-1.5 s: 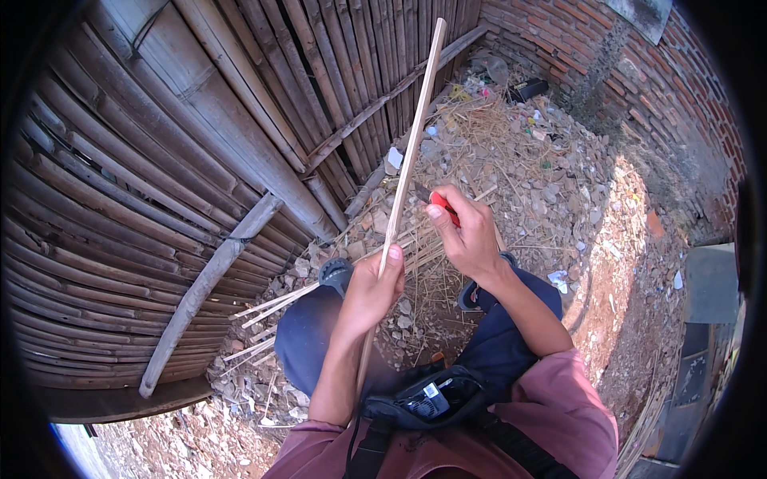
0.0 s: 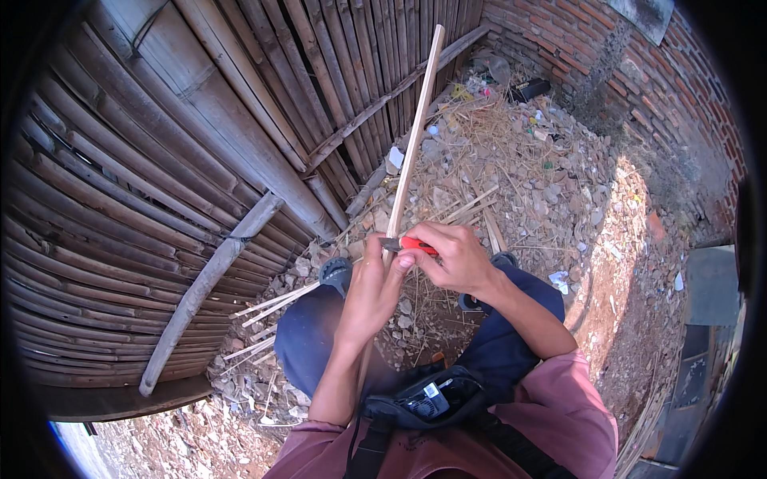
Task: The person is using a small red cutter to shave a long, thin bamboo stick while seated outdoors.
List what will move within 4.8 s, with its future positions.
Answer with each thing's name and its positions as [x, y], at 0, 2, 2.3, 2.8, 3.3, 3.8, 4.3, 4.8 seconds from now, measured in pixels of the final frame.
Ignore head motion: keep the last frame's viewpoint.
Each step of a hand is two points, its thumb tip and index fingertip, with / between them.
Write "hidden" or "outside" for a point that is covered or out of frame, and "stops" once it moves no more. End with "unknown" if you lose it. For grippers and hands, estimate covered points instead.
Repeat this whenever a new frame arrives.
long thin bamboo stick: [394, 225] [389, 221] [386, 225] [390, 236] [402, 240] [395, 261] [370, 286] [393, 237]
small red cutter: [416, 245] [410, 233] [409, 226] [411, 227] [434, 183] [451, 143] [512, 174] [462, 176]
left hand: [410, 250]/[394, 245] [396, 237]/[390, 250] [396, 237]/[387, 251] [402, 250]/[392, 257] [409, 256]/[402, 265] [402, 282]/[393, 291] [372, 313]/[372, 335] [411, 251]/[403, 265]
right hand: [409, 253]/[410, 242] [403, 239]/[405, 229] [402, 233]/[404, 222] [407, 233]/[409, 225] [429, 187]/[432, 184] [443, 150]/[445, 153] [506, 168]/[518, 170] [451, 178]/[452, 167]

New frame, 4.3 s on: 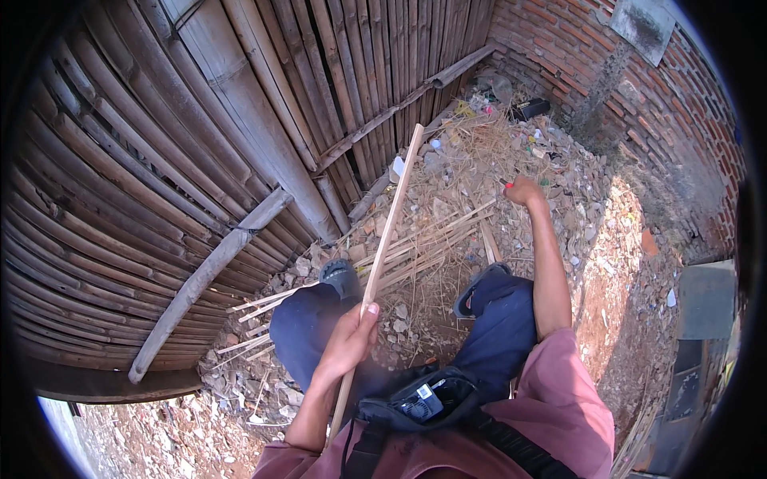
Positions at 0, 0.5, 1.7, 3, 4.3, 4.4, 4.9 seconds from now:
long thin bamboo stick: [374, 278] [401, 229] [393, 232] [395, 227] stops
small red cutter: [509, 186] [464, 179] [415, 227] [409, 241] stops
left hand: [375, 303]/[374, 326] [417, 242]/[408, 256] [402, 238]/[399, 244] [412, 255]/[402, 249] [394, 246]/[396, 249] [394, 245]/[397, 248] [398, 242]/[395, 241]
right hand: [504, 180]/[515, 182] [455, 180]/[456, 170] [408, 237]/[413, 227] [405, 248]/[413, 240] [400, 246]/[408, 239] stops

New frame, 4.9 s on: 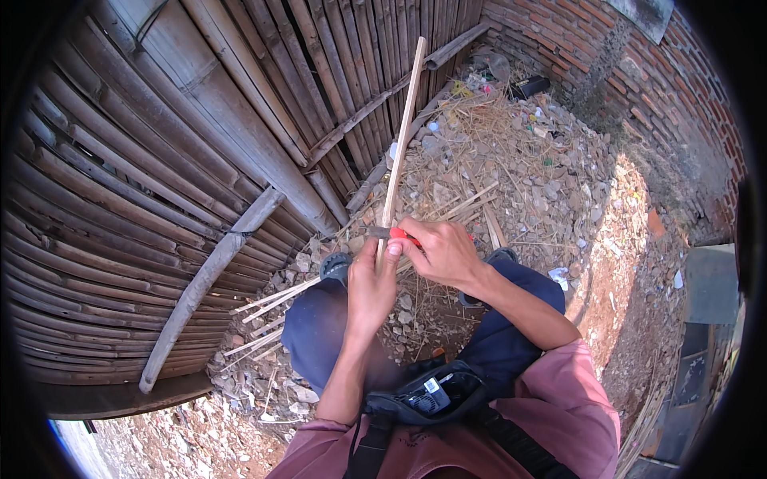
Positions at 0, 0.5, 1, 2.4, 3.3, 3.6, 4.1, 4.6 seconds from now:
small red cutter: [404, 236] [404, 234] [413, 214] [412, 243] [415, 240] [411, 245] [406, 239] [421, 221]
left hand: [395, 241]/[393, 239] [395, 242]/[393, 238] [394, 238]/[401, 243] [409, 252]/[397, 255] [416, 255]/[402, 258] [414, 257]/[401, 252] [402, 249]/[397, 248] [396, 245]/[403, 255]
right hand: [399, 242]/[406, 234] [398, 241]/[407, 235] [405, 223]/[414, 218] [409, 253]/[411, 243] [406, 248]/[412, 236] [407, 255]/[409, 244] [400, 249]/[407, 238] [409, 230]/[417, 222]

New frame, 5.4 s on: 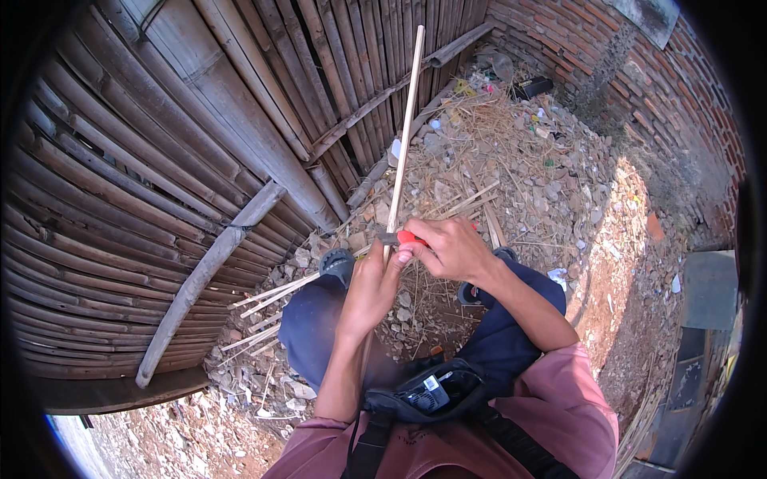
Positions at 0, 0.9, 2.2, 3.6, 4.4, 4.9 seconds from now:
small red cutter: [410, 238] [408, 235] [412, 225] [464, 181] [420, 241] [422, 231]
left hand: [406, 248]/[397, 252] [399, 242]/[395, 250] [399, 234]/[399, 253] [408, 253]/[398, 263] [410, 253]/[398, 255] [410, 245]/[403, 250]
right hand: [408, 247]/[413, 238] [406, 241]/[415, 233] [407, 231]/[414, 223] [457, 180]/[460, 176] [418, 250]/[421, 240] [417, 237]/[422, 228]

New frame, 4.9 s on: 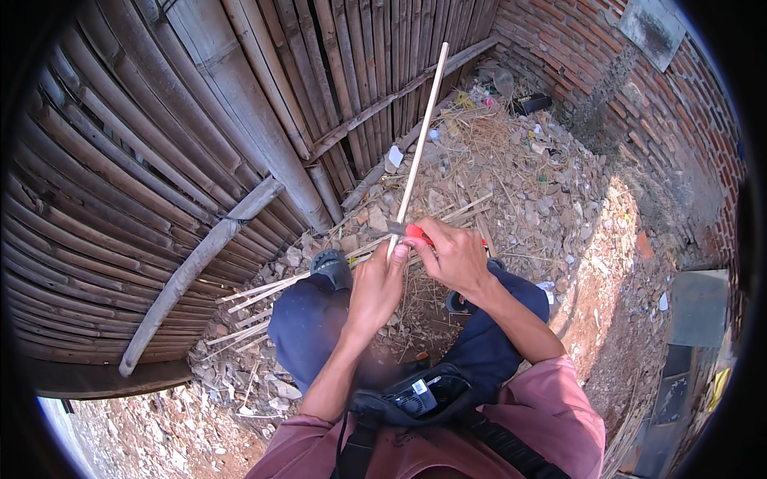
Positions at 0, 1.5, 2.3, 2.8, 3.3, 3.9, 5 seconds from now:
long thin bamboo stick: [395, 237] [397, 235] [387, 248] [413, 223] [405, 225] stops
small red cutter: [418, 234] [438, 199] [468, 163] [432, 238] [424, 241] [420, 239] [420, 235]
left hand: [405, 247]/[398, 251] [405, 254]/[392, 266] [385, 273]/[383, 277] [429, 245]/[413, 241] [423, 251]/[407, 245] [417, 245]/[399, 245] [417, 244]/[400, 247]
right hand: [413, 239]/[418, 231] [427, 204]/[436, 200] [464, 166]/[462, 167] [427, 245]/[429, 232] [422, 250]/[422, 239] [415, 245]/[420, 236] [418, 245]/[417, 233]

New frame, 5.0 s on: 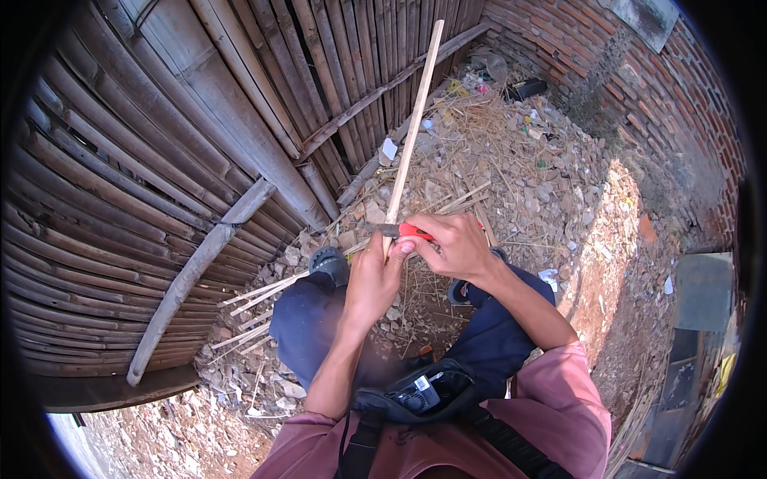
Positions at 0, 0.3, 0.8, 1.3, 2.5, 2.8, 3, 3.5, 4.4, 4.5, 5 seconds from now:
left hand: [410, 241]/[393, 244] [405, 236]/[396, 240] [408, 241]/[396, 241] [418, 250]/[396, 245] [408, 243]/[397, 244] [407, 244]/[393, 248] [406, 243]/[393, 246] [405, 238]/[396, 246] [411, 248]/[406, 254] [409, 247]/[403, 255] [403, 240]/[386, 262]

